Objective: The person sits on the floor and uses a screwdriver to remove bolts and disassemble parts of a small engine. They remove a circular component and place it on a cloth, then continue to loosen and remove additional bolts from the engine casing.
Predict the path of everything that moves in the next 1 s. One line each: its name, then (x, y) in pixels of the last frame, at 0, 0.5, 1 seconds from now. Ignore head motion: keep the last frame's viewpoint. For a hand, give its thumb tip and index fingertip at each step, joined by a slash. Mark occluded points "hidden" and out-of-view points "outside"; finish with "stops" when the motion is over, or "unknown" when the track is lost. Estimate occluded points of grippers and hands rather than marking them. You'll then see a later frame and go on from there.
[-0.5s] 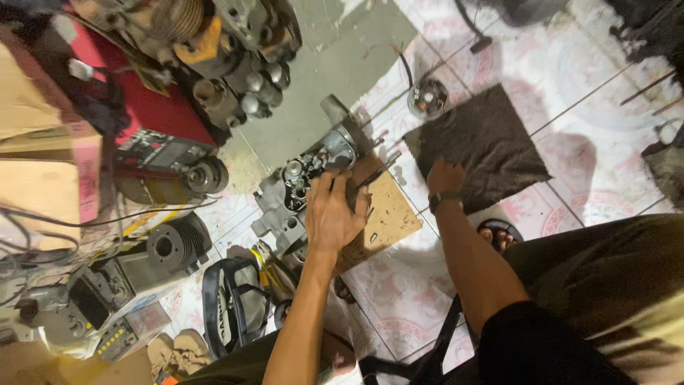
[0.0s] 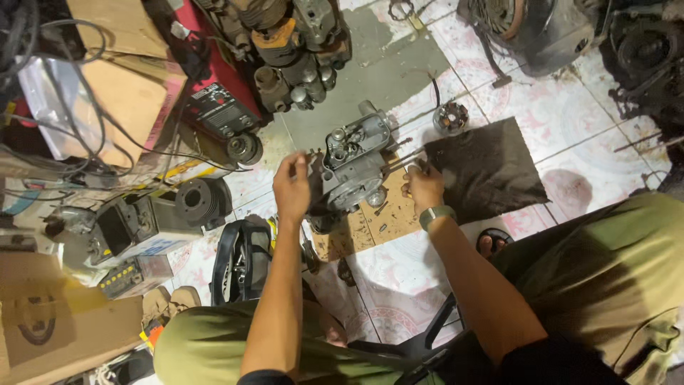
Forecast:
grey metal engine casing: (347, 169) (332, 177) (336, 173)
left hand: (300, 158)/(304, 153) (301, 201)/(304, 190) (299, 215)/(299, 209)
right hand: (409, 170)/(412, 166) (365, 210)/(362, 214) (384, 197)/(381, 198)

